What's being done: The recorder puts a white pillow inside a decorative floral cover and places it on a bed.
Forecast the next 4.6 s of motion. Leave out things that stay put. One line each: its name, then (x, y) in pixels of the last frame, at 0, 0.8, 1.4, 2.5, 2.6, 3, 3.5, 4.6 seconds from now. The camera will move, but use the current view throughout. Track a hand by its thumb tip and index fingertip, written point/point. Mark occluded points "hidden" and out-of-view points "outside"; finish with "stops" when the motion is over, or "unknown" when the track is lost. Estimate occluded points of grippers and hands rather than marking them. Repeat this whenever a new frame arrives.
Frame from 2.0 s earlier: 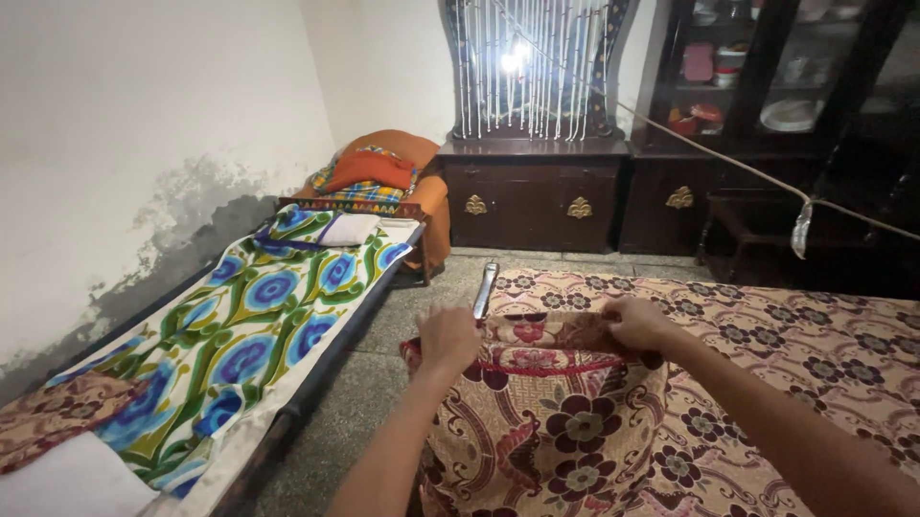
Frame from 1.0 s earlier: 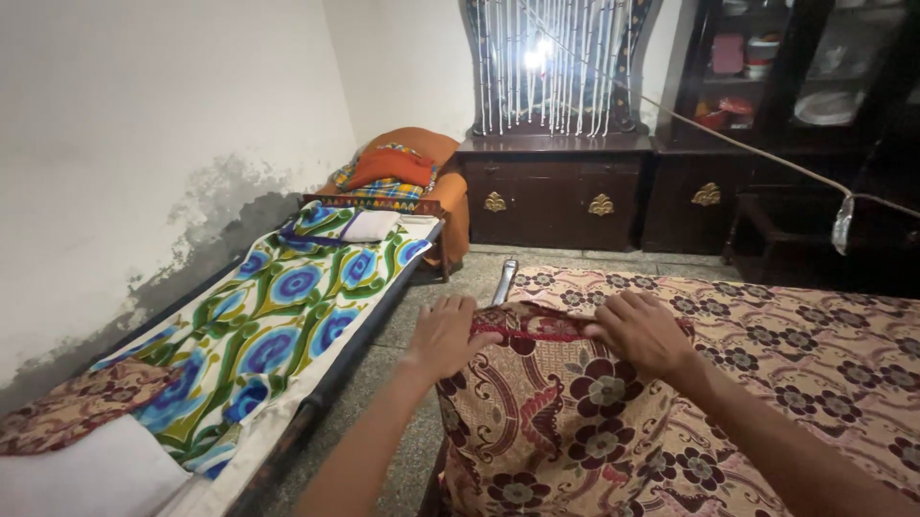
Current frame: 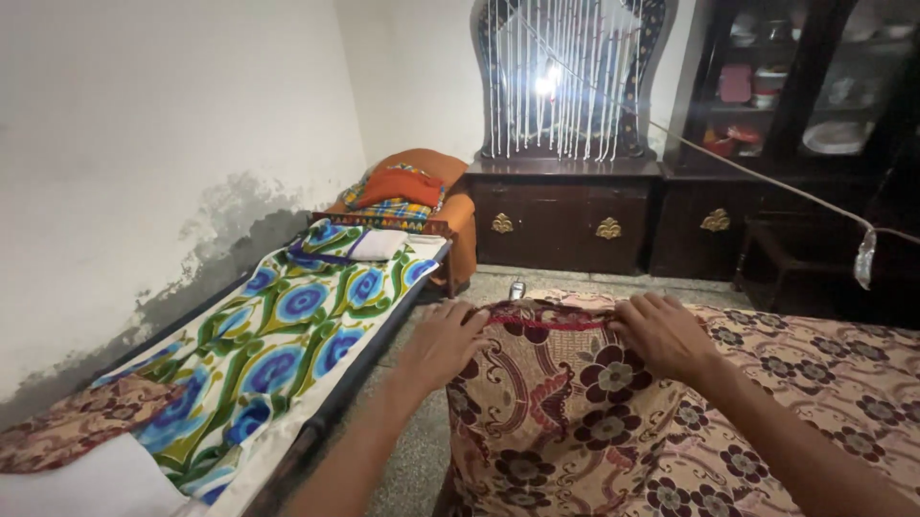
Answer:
pillow in floral cover: (561, 414) (562, 427) (578, 423) (576, 403) (576, 417) (594, 470) outside outside
left hand: (484, 344)/(483, 315) (506, 376)/(453, 355) (503, 352)/(466, 315) (472, 305)/(454, 294) (472, 306)/(461, 303) (489, 328)/(482, 329) (578, 323)/(557, 336) outside
right hand: (611, 330)/(626, 323) (557, 386)/(575, 342) (646, 352)/(693, 309) (704, 315)/(728, 323) (713, 321)/(737, 319) (748, 371)/(787, 373) outside unknown

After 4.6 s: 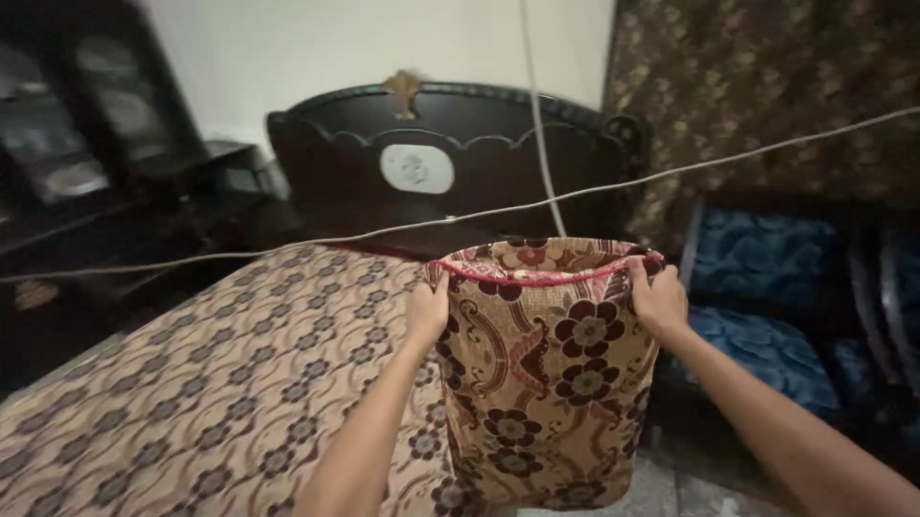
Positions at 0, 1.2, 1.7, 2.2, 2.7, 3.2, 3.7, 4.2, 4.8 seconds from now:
pillow in floral cover: (546, 381) (557, 271) (538, 243) (509, 223) (488, 220) (488, 254) (500, 243) (501, 246) (490, 262)
left hand: (445, 274)/(437, 297) (485, 203)/(479, 216) (456, 197)/(448, 213) (424, 195)/(423, 211) (412, 205)/(404, 220) (432, 240)/(419, 252) (476, 242)/(463, 248) (475, 239)/(457, 243) (457, 297)/(460, 312)
right hand: (632, 267)/(658, 283) (608, 185)/(623, 199) (565, 161)/(579, 181) (512, 149)/(532, 148) (484, 162)/(499, 163) (487, 181)/(496, 178) (492, 225)/(489, 217) (493, 225)/(490, 214) (491, 220)/(501, 223)

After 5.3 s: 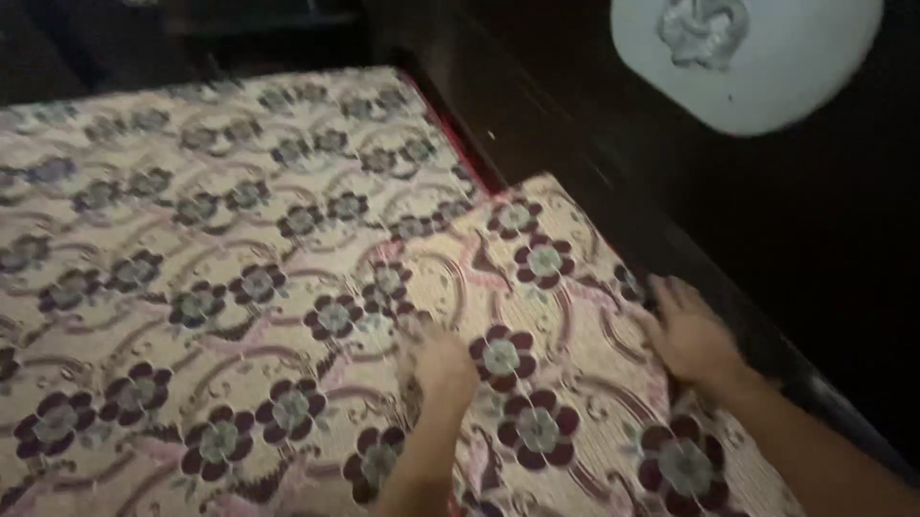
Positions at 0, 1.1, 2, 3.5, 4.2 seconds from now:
pillow in floral cover: (561, 388) (556, 331) (539, 314) (543, 409) (555, 434)
left hand: (470, 378)/(433, 333) (451, 424)/(429, 393) (455, 332)/(403, 312) (473, 263)/(441, 236) (419, 296)/(376, 284)
right hand: (634, 313)/(660, 274) (533, 349)/(542, 295) (563, 301)/(589, 262) (499, 273)/(515, 230) (522, 274)/(544, 239)

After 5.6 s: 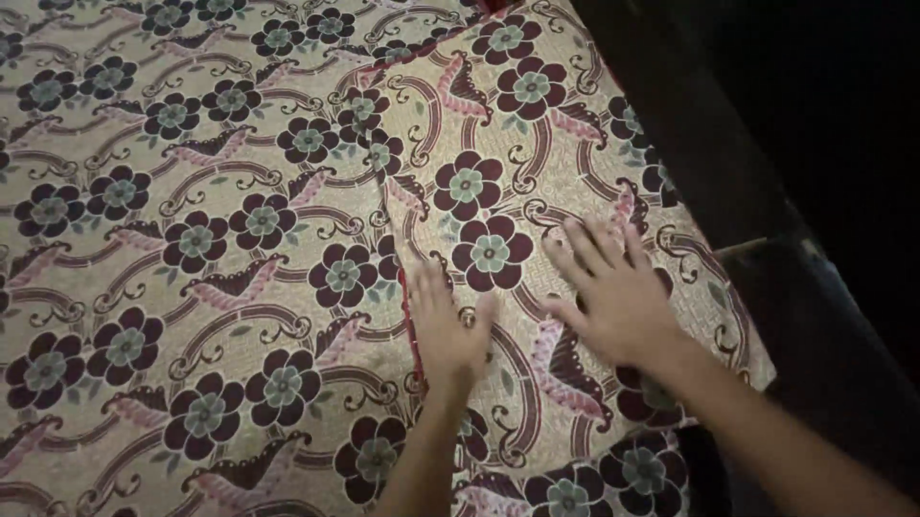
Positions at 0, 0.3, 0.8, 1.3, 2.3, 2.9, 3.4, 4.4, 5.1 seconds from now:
pillow in floral cover: (546, 237) (537, 218) (524, 192) (516, 195) (481, 232) (481, 232) hidden hidden hidden
left hand: (498, 297)/(435, 260) (487, 291)/(420, 264) (503, 321)/(449, 269) (474, 354)/(440, 315) (346, 433)/(306, 385) (112, 490)/(60, 444) (95, 509)/(60, 461) outside outside
right hand: (552, 296)/(558, 230) (620, 230)/(655, 173) (646, 223)/(692, 171) (633, 244)/(673, 202) (332, 431)/(337, 392) (282, 401)/(314, 373) (266, 440)/(305, 357) outside outside

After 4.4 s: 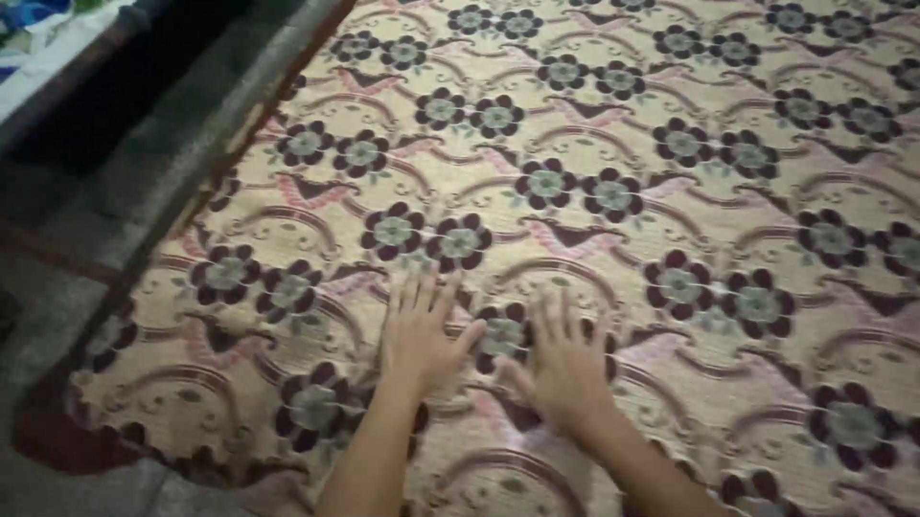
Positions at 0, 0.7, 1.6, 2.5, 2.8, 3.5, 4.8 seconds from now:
left hand: (482, 323)/(453, 267) (271, 268)/(250, 251) (254, 292)/(241, 288) (265, 276)/(231, 289) (261, 287)/(241, 277) (315, 218)/(293, 204) (154, 88)/(106, 49)
right hand: (501, 360)/(540, 294) (282, 314)/(314, 263) (262, 283)/(243, 260) (279, 287)/(268, 266) (266, 250)/(261, 254) (327, 194)/(322, 192) (259, 49)/(263, 53)

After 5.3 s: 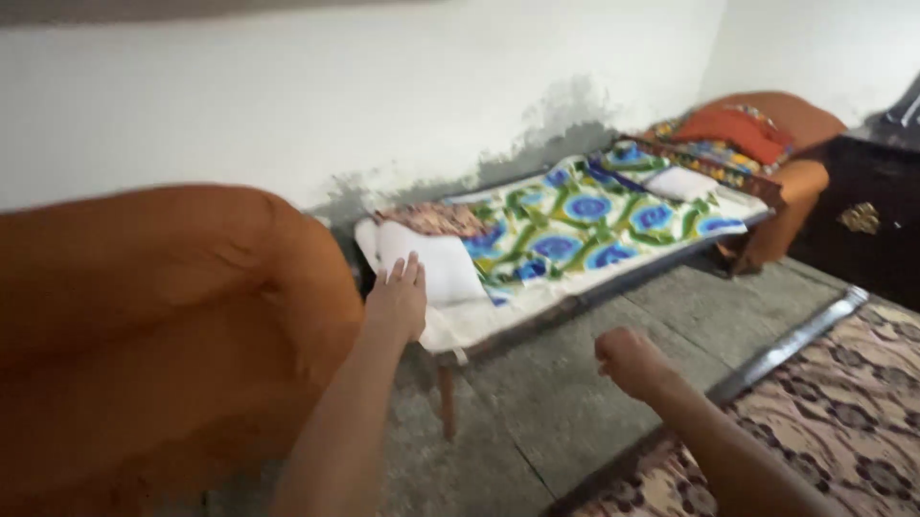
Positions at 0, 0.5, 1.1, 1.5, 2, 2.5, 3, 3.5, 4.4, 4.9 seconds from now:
white pillow: (436, 264) (436, 264) (436, 264) (436, 264) (436, 264) (424, 304) (426, 309) (506, 345) (769, 450) (762, 436)
left hand: (410, 303)/(418, 265) (276, 205)/(270, 156) (271, 190)/(260, 154) (296, 170)/(280, 141) (348, 192)/(330, 183) (378, 245)/(360, 247) (379, 255)/(354, 271) (441, 260)/(427, 277) (741, 307)/(712, 295) (750, 305)/(746, 275)
right hand: (602, 368)/(605, 359) (531, 259)/(531, 248) (478, 227)/(487, 219) (482, 207)/(497, 199) (456, 223)/(467, 217) (446, 258)/(458, 262) (456, 252)/(469, 268) (545, 271)/(563, 294) (900, 390)/outside (866, 416)/(900, 433)

